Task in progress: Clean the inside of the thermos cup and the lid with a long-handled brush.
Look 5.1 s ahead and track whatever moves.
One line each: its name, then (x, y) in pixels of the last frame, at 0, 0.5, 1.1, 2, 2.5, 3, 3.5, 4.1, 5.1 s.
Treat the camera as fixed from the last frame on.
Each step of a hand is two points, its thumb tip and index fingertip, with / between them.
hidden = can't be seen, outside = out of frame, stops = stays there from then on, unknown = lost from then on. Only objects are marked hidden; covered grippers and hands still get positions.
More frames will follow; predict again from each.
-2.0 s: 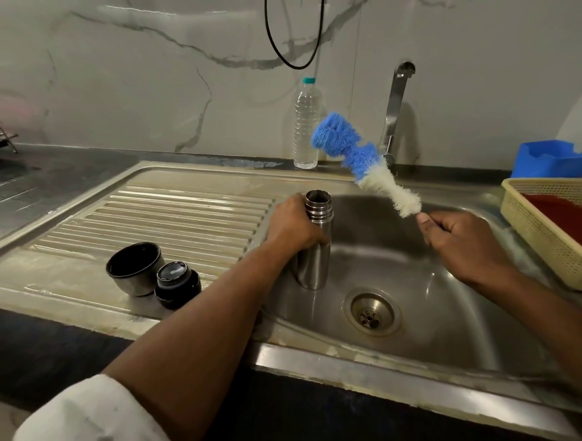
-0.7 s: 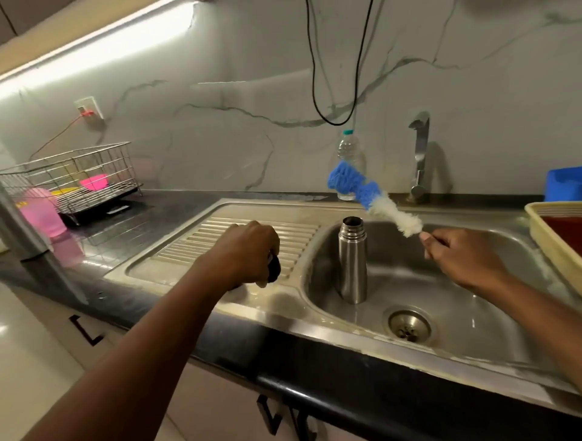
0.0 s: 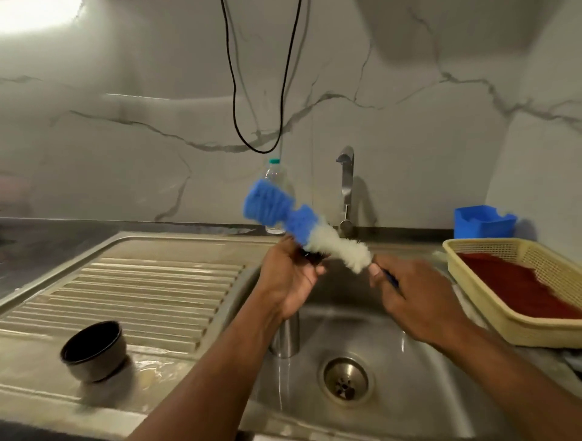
blue and white bottle brush: (320, 236) (330, 231) (339, 226) (325, 237) (334, 232) (338, 234) (342, 239) (339, 238) (331, 239)
black thermos stopper lid: (312, 256) (329, 256) (320, 243) (321, 255) (317, 246) (317, 245) (318, 246) (316, 247) (313, 247)
left hand: (306, 234)/(322, 225) (320, 248)/(333, 237) (310, 232)/(328, 230) (316, 242)/(331, 233) (310, 231)/(325, 232) (303, 235)/(322, 232) (309, 239)/(319, 236) (313, 239)/(324, 237) (304, 237)/(316, 235)
right hand: (372, 268)/(375, 286) (372, 271)/(378, 296) (374, 271)/(378, 297) (363, 279)/(369, 305) (365, 277)/(371, 307) (365, 277)/(371, 308) (366, 278)/(369, 308) (365, 280)/(370, 310) (359, 283)/(366, 314)

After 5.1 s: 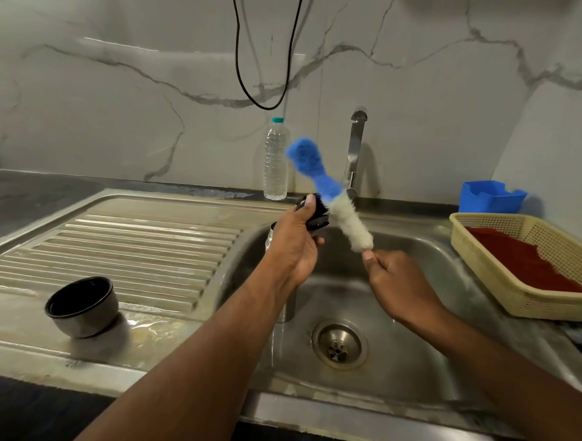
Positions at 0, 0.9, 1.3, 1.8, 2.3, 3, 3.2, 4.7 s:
blue and white bottle brush: (339, 204) (335, 199) (341, 195) (344, 194) (351, 199) (353, 192) (348, 188) (369, 189)
black thermos stopper lid: (316, 213) (313, 209) (324, 212) (326, 212) (319, 201) (328, 206) (332, 210) (292, 340)
left hand: (309, 201)/(322, 199) (299, 197)/(324, 194) (308, 201)/(330, 203) (315, 198)/(333, 203) (302, 191)/(323, 192) (323, 199)/(329, 200) (324, 200)/(331, 202) (305, 353)/(297, 322)
right hand: (364, 250)/(370, 281) (372, 244)/(379, 273) (376, 241)/(384, 273) (377, 240)/(381, 271) (379, 242)/(381, 272) (379, 239)/(382, 270) (380, 237)/(386, 269) (397, 231)/(402, 265)

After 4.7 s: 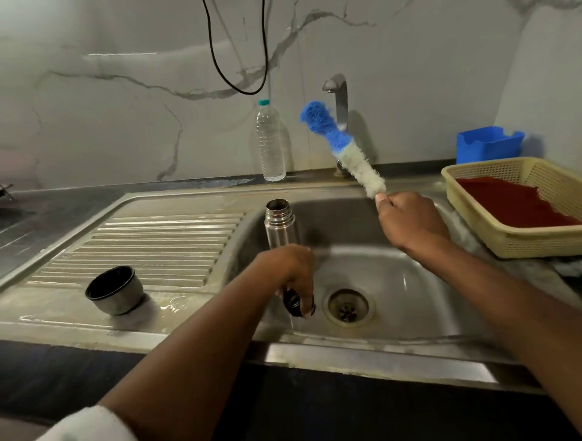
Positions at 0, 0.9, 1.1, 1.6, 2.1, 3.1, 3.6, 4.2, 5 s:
blue and white bottle brush: (349, 155) (337, 160) (328, 167) (332, 169) (355, 120) (324, 147) (325, 148) (339, 153) (334, 161)
black thermos stopper lid: (296, 303) (284, 305) stops
steel thermos cup with black lining: (115, 290) (115, 290) (126, 282) (155, 263) (297, 144) (298, 164) (300, 163) (312, 164) (307, 171)
left hand: (308, 312)/(300, 288) (300, 265)/(281, 252) (218, 249)/(188, 221) (155, 281)/(146, 251) (302, 151)/(293, 144) (300, 157)/(306, 154) (302, 157)/(308, 154) (311, 165)/(314, 161) (310, 161)/(319, 160)
right hand: (381, 191)/(388, 223) (376, 203)/(371, 222) (373, 213)/(366, 228) (374, 208)/(374, 221) (410, 154)/(403, 169) (367, 195)/(364, 216) (366, 195)/(363, 216) (372, 195)/(370, 218) (362, 204)/(361, 227)

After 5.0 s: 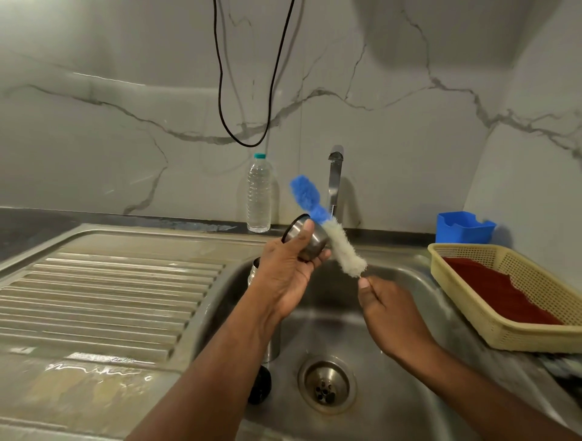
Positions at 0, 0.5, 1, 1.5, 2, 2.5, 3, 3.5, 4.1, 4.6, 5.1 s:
blue and white bottle brush: (333, 229) (335, 222) (329, 223) (335, 219) (330, 221) (320, 223) (323, 220) (323, 225) (338, 222) (339, 224) (332, 220)
steel thermos cup with black lining: (306, 236) (307, 235) (301, 234) (302, 228) (301, 231) (302, 235) (302, 236) (306, 239) (307, 229) (309, 226) (301, 225)
left hand: (312, 227)/(318, 225) (312, 232)/(313, 224) (307, 224)/(313, 217) (302, 222)/(306, 217) (307, 218)/(314, 215) (294, 226)/(308, 219) (299, 222)/(310, 218) (301, 233)/(315, 223) (306, 226)/(303, 220) (309, 228)/(311, 222) (292, 220)/(312, 219)

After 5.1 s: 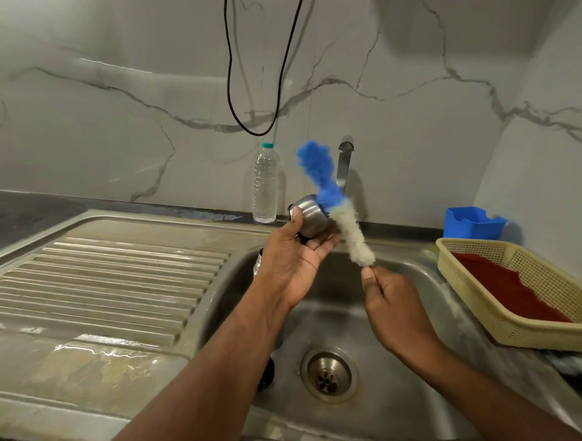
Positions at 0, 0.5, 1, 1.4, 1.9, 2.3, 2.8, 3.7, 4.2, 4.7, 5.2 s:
blue and white bottle brush: (341, 211) (341, 209) (327, 222) (313, 229) (313, 229) (303, 239) (313, 231) (327, 240) (317, 232) (314, 233) (310, 246)
steel thermos cup with black lining: (309, 216) (310, 210) (254, 200) (259, 207) (257, 208) (265, 198) (268, 194) (268, 214) (266, 199) (267, 192) (270, 193)
left hand: (300, 210)/(320, 210) (313, 214)/(308, 206) (280, 219)/(252, 177) (267, 232)/(270, 189) (252, 194)/(262, 183) (250, 186)/(259, 176) (252, 183)/(267, 190) (284, 208)/(266, 199) (269, 194)/(263, 188) (267, 192)/(266, 177) (274, 201)/(270, 178)
right hand: (365, 266)/(363, 293) (368, 262)/(371, 290) (375, 261)/(380, 272) (381, 258)/(371, 252) (377, 264)/(368, 241) (352, 277)/(337, 286) (363, 266)/(349, 263) (375, 269)/(368, 258) (364, 271)/(354, 279) (362, 273)/(349, 281) (354, 278)/(337, 291)

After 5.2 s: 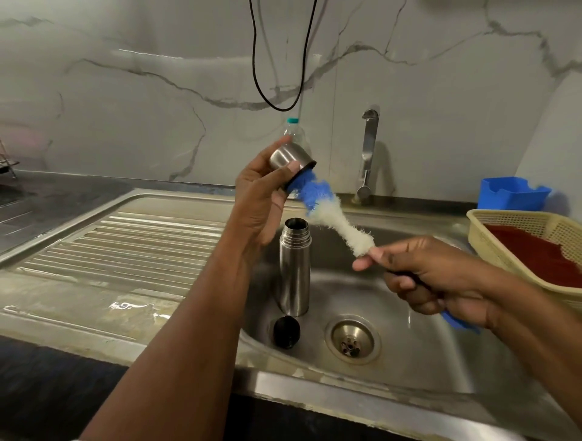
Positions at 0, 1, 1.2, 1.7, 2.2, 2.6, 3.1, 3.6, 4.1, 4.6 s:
blue and white bottle brush: (331, 214) (341, 209) (353, 197) (384, 184) (381, 194) (376, 206) (380, 213) (402, 207) (572, 143) (572, 148)
steel thermos cup with black lining: (293, 164) (279, 178) (279, 169) (298, 220) (314, 333) (319, 346) (313, 347) stops
left hand: (297, 171)/(293, 149) (291, 165)/(278, 171) (300, 165)/(269, 164) (318, 225)/(298, 209) (305, 353)/(311, 322) (308, 356)/(325, 335) (361, 288)/(353, 265) (368, 239)/(366, 225) (378, 243)/(375, 230) (376, 247)/(372, 232)
right hand: (374, 244)/(357, 256) (375, 239)/(372, 240) (397, 227)/(394, 217) (413, 216)/(411, 221) (410, 226)/(407, 230) (404, 236)/(407, 244) (416, 246)/(419, 249) (453, 233)/(445, 226) outside outside

